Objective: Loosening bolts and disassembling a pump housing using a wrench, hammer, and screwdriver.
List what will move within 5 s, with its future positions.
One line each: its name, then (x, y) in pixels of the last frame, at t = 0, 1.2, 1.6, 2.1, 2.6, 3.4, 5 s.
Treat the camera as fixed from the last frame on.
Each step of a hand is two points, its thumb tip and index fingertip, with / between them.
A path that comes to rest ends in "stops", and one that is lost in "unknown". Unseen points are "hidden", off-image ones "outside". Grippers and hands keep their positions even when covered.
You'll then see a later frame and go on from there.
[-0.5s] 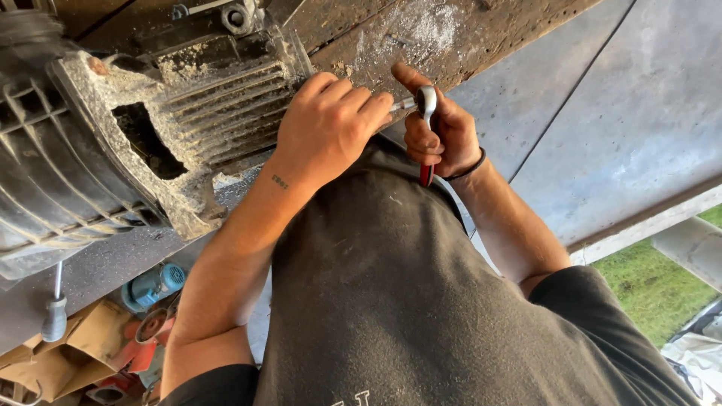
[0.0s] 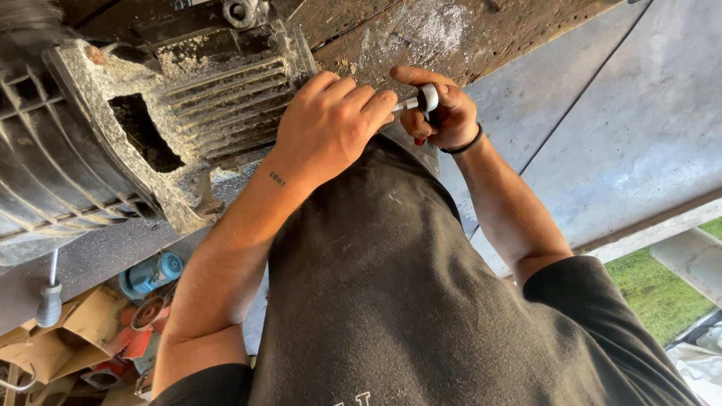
red-handled ratchet wrench: (425, 113) (427, 103) (427, 120) (431, 127) (428, 134) (437, 141) (415, 57)
left hand: (393, 105)/(384, 97) (393, 108)/(377, 106) (394, 110)/(379, 106) (391, 104)/(386, 96) (390, 103)/(390, 97) (396, 105)/(391, 102) (377, 109)/(372, 118)
right hand: (440, 91)/(398, 73) (443, 96)/(412, 101) (441, 95)/(416, 91) (440, 78)/(406, 78) (437, 82)/(397, 89) (440, 89)/(408, 80) (402, 45)/(401, 69)

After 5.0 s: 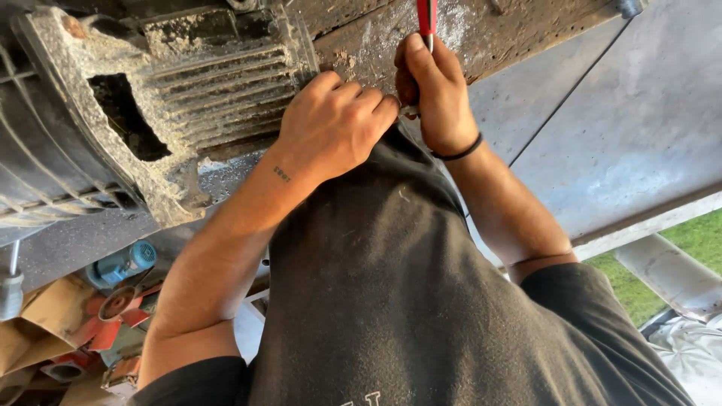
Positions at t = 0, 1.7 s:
pump with finned motor and black housing: (120, 113) (82, 102)
left hand: (383, 104)/(376, 113) (274, 118)/outside
right hand: (413, 40)/(409, 64) (426, 19)/(423, 58)

